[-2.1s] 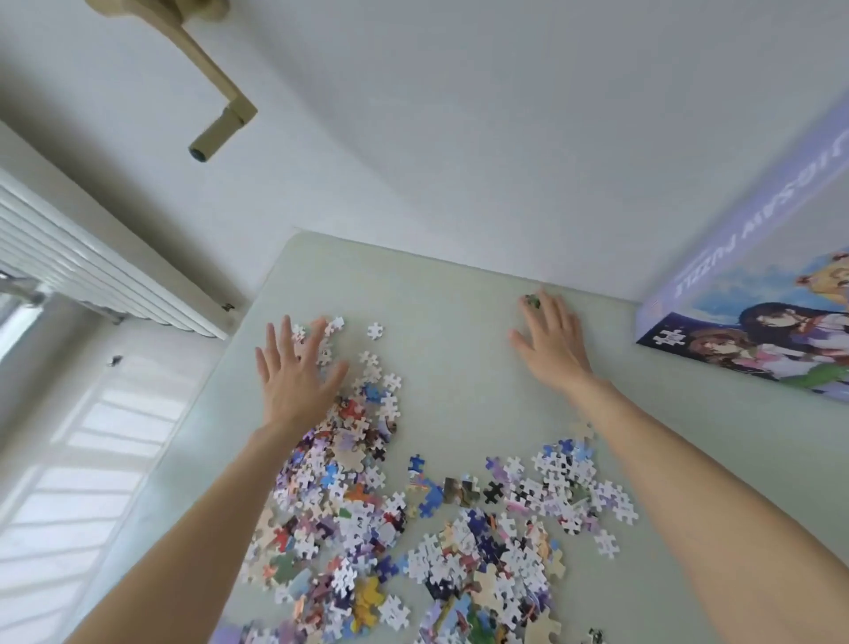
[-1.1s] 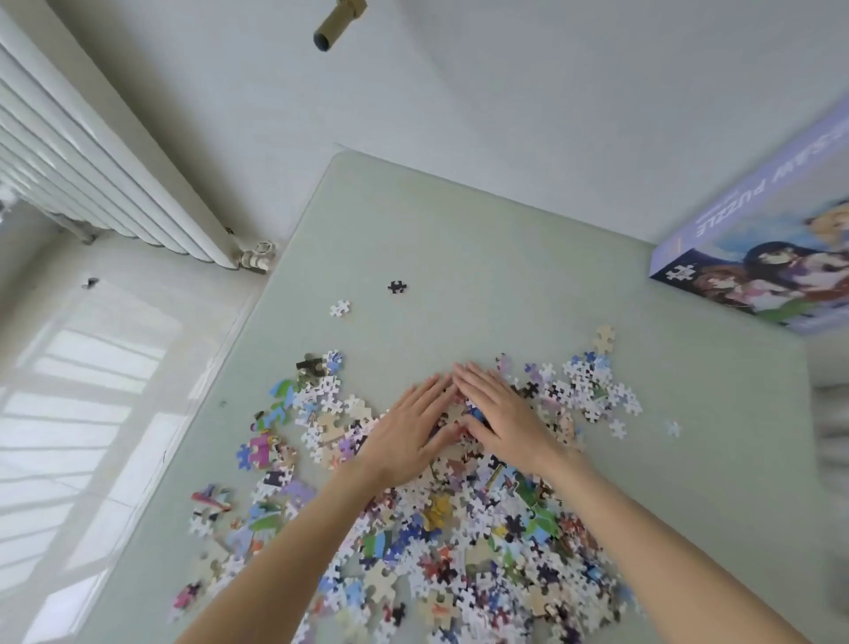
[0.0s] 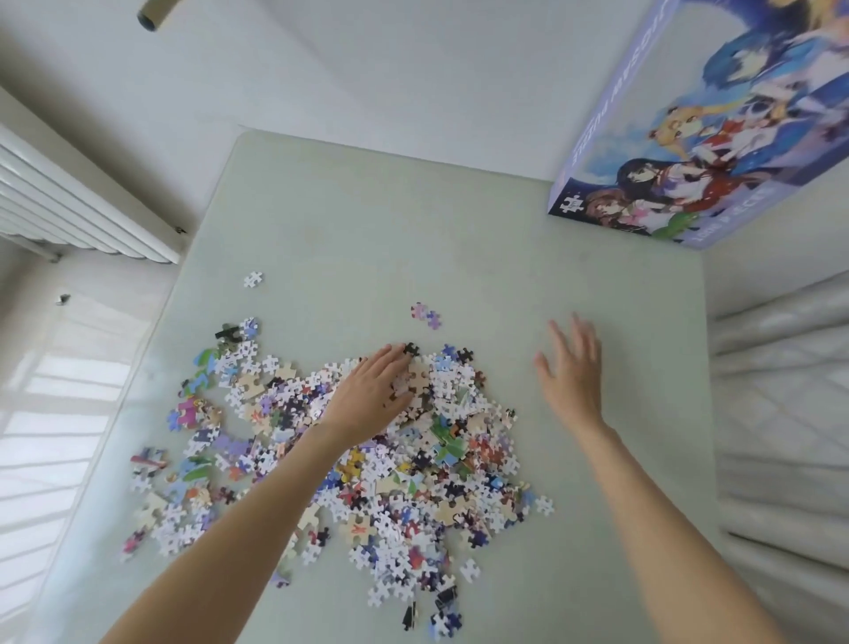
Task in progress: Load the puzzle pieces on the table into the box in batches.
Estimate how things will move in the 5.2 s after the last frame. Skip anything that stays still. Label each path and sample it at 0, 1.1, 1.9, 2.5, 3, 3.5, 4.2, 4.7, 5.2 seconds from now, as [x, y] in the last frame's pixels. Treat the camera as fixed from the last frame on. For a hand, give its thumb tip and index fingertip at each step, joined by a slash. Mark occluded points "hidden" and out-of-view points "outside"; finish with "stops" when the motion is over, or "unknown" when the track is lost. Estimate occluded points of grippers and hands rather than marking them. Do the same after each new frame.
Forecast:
pile of loose puzzle pieces: [391, 458] [328, 475] [333, 477] [367, 380] stops
handful of puzzle pieces: hidden hidden [362, 488] [353, 484] [356, 479] [550, 271] outside hidden hidden
handful of puzzle pieces: hidden [410, 492] [430, 483] [444, 480] [467, 481] [726, 296] outside outside hidden
left hand: [416, 388]/[412, 348] [385, 533]/[362, 454] [366, 510]/[367, 455] [363, 490]/[359, 468] [366, 485]/[366, 456] [551, 274]/[546, 244] outside outside outside
right hand: [541, 356]/[552, 326] [407, 524]/[413, 456] [412, 499]/[441, 443] [438, 489]/[449, 456] [455, 488]/[466, 451] [706, 317]/[730, 267] outside outside outside

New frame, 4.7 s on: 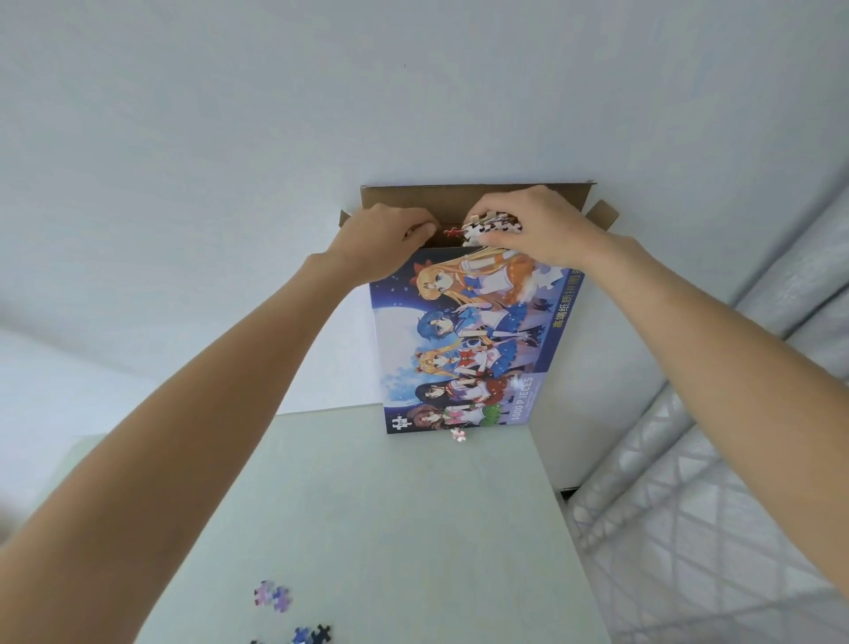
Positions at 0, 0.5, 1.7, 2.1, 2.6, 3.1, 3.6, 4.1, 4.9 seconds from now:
pile of loose puzzle pieces: [308, 636] [308, 636] outside outside outside outside outside outside outside
left hand: [432, 215]/[435, 220] [426, 237]/[424, 234] [315, 629]/[309, 576] outside outside outside outside outside outside
right hand: [480, 233]/[468, 219] [475, 215]/[466, 215] outside/[318, 599] outside outside outside outside outside outside

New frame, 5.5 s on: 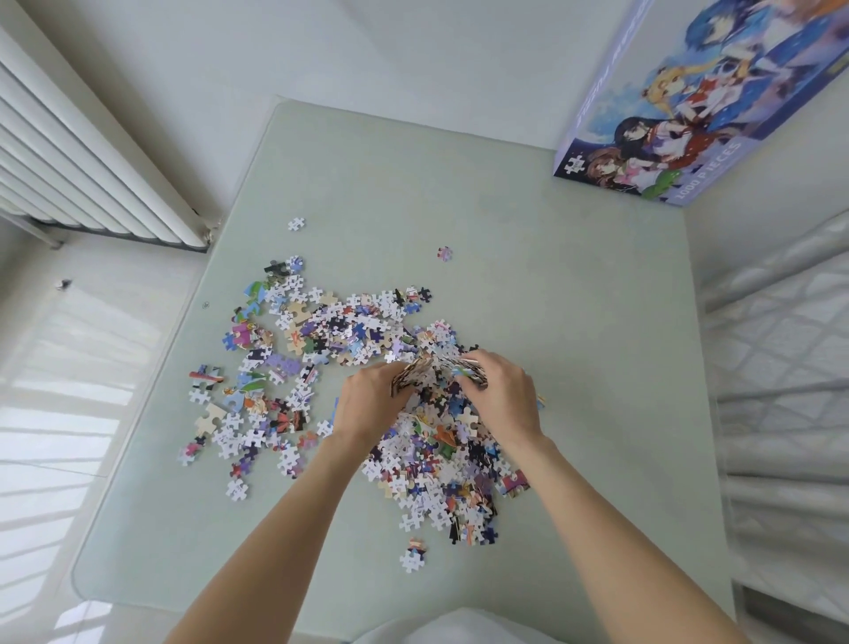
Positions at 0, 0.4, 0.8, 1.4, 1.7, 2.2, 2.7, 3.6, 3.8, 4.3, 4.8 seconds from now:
pile of loose puzzle pieces: [371, 398] [371, 398] [371, 398] [371, 398] [371, 398] [371, 398] [371, 398] [379, 410] [393, 411] stops
handful of puzzle pieces: [410, 376] [402, 380] [538, 215] outside outside hidden hidden hidden hidden hidden hidden
handful of puzzle pieces: [466, 372] [511, 379] [719, 196] outside outside hidden hidden hidden hidden hidden hidden
left hand: [410, 385]/[405, 377] [416, 388]/[405, 386] [545, 215]/[538, 205] outside outside outside outside [380, 367]/[338, 309] [402, 382]/[372, 315] [397, 409]/[390, 345] [400, 389]/[393, 354]
right hand: [457, 373]/[462, 355] [490, 384]/[495, 360] [689, 210]/[715, 183] outside outside outside outside [424, 396]/[446, 346] [399, 420]/[409, 338] [415, 385]/[421, 343] [420, 404]/[430, 350]

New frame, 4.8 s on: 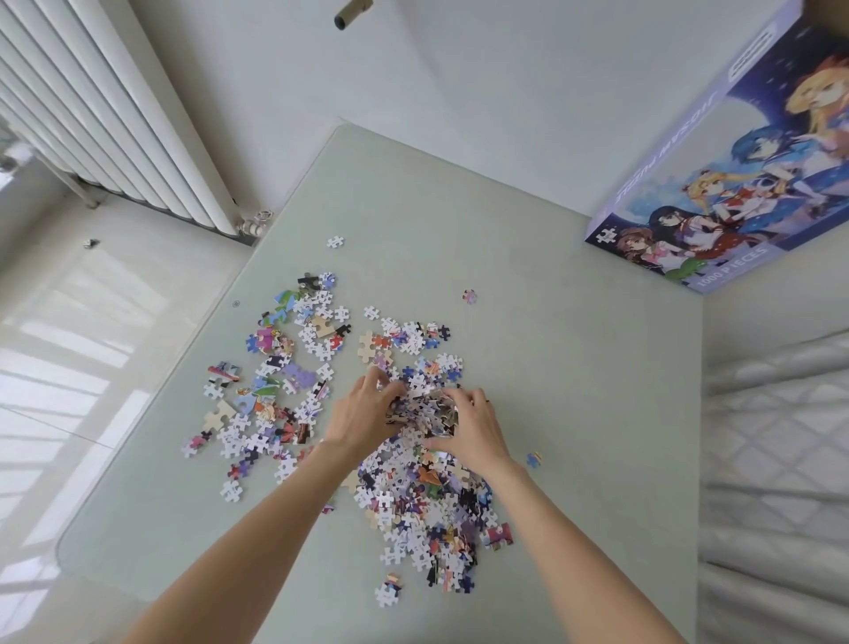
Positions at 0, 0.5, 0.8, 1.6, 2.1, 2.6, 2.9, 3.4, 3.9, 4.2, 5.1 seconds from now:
handful of puzzle pieces: [402, 409] [396, 388] [391, 387] [510, 333] outside outside outside outside hidden hidden hidden
handful of puzzle pieces: [439, 414] [439, 414] [449, 406] [593, 386] outside outside outside outside hidden hidden hidden
left hand: [406, 422]/[405, 386] [401, 391]/[400, 372] [391, 390]/[386, 371] [522, 351]/[513, 325] outside outside outside outside outside [796, 72]/[798, 76] [254, 393]/[223, 364]
right hand: [422, 440]/[440, 388] [426, 432]/[443, 393] [438, 414]/[454, 385] [576, 383]/[591, 371] outside outside outside outside outside [847, 139]/[832, 121] [406, 396]/[430, 360]

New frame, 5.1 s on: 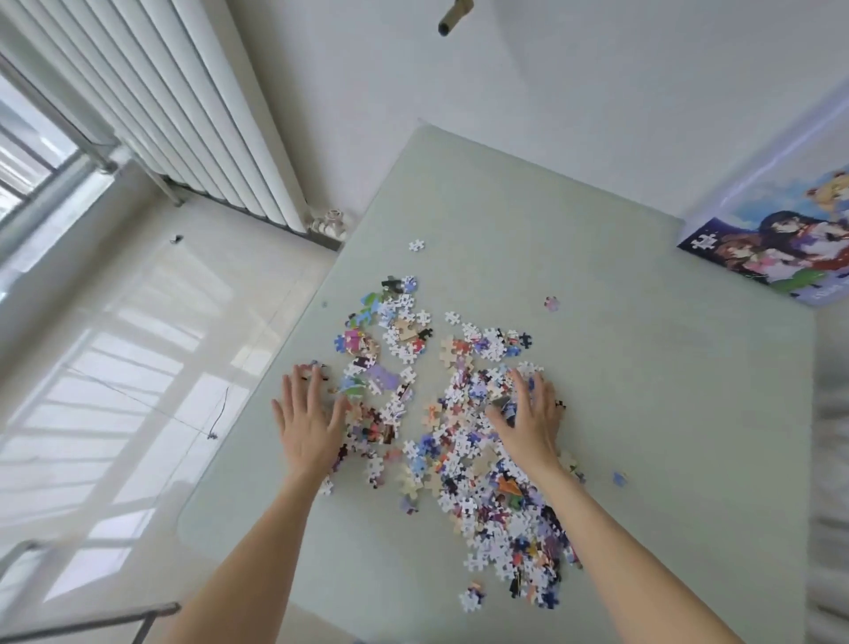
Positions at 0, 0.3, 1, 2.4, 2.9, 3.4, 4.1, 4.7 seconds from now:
pile of loose puzzle pieces: [458, 438] [464, 433] [466, 439] [471, 468] [476, 472] [477, 476] [471, 463] [471, 463]
handful of puzzle pieces: hidden hidden hidden hidden [472, 423] [471, 414] [458, 408] [469, 401]
handful of puzzle pieces: hidden hidden hidden hidden [504, 424] [505, 409] [518, 413] [548, 421]
left hand: [346, 393]/[315, 363] [435, 384]/[421, 350] [413, 324]/[397, 293] [475, 449]/[473, 372] [479, 459]/[482, 384] [476, 438]/[484, 389] [466, 419]/[466, 386] [475, 405]/[479, 390]
right hand: [488, 403]/[511, 368] [473, 390]/[477, 373] [455, 331]/[467, 299] [487, 453]/[520, 383] [492, 446]/[508, 397] [484, 414]/[507, 385] [512, 420]/[525, 395] [544, 425]/[556, 400]

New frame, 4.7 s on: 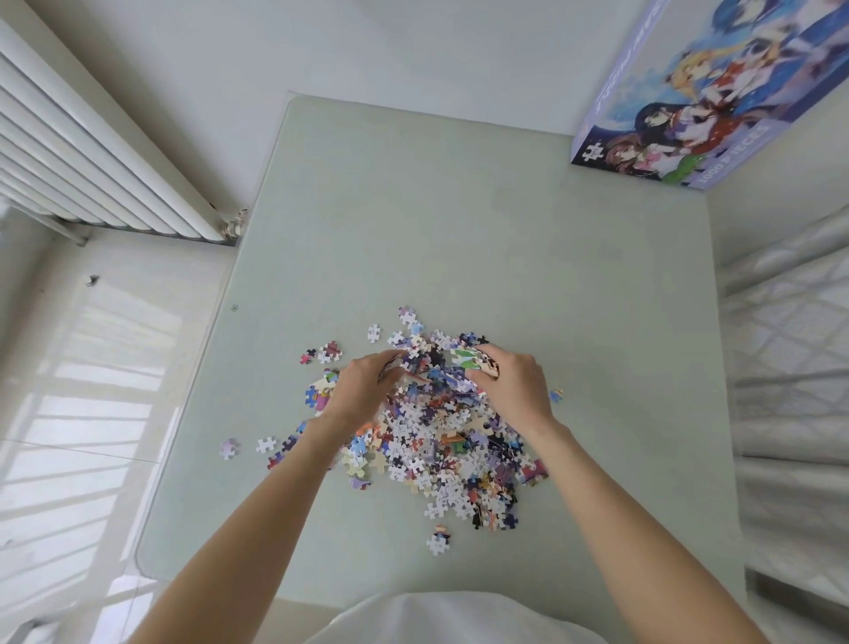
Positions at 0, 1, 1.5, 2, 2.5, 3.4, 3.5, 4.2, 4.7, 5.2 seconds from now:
pile of loose puzzle pieces: [431, 425] [431, 425] [431, 425] [431, 425] [431, 425] [431, 425] [431, 425] [405, 405] [417, 397] [418, 384]
handful of puzzle pieces: [395, 364] outside outside outside hidden hidden hidden hidden hidden hidden
handful of puzzle pieces: [472, 363] outside outside outside hidden hidden hidden hidden hidden hidden
single blue puzzle piece: hidden hidden hidden hidden [801, 127] [675, 185] [646, 200] hidden hidden hidden
left hand: [400, 366]/[404, 351] outside outside outside outside [568, 245]/[567, 212] [565, 246]/[565, 216] [479, 431]/[469, 385] [464, 514]/[418, 429] [448, 482]/[417, 429]
right hand: [468, 367]/[476, 340] outside outside outside outside [645, 214]/[660, 192] [623, 234]/[634, 207] [512, 471]/[500, 413] [475, 508]/[480, 428] [461, 465]/[462, 429]

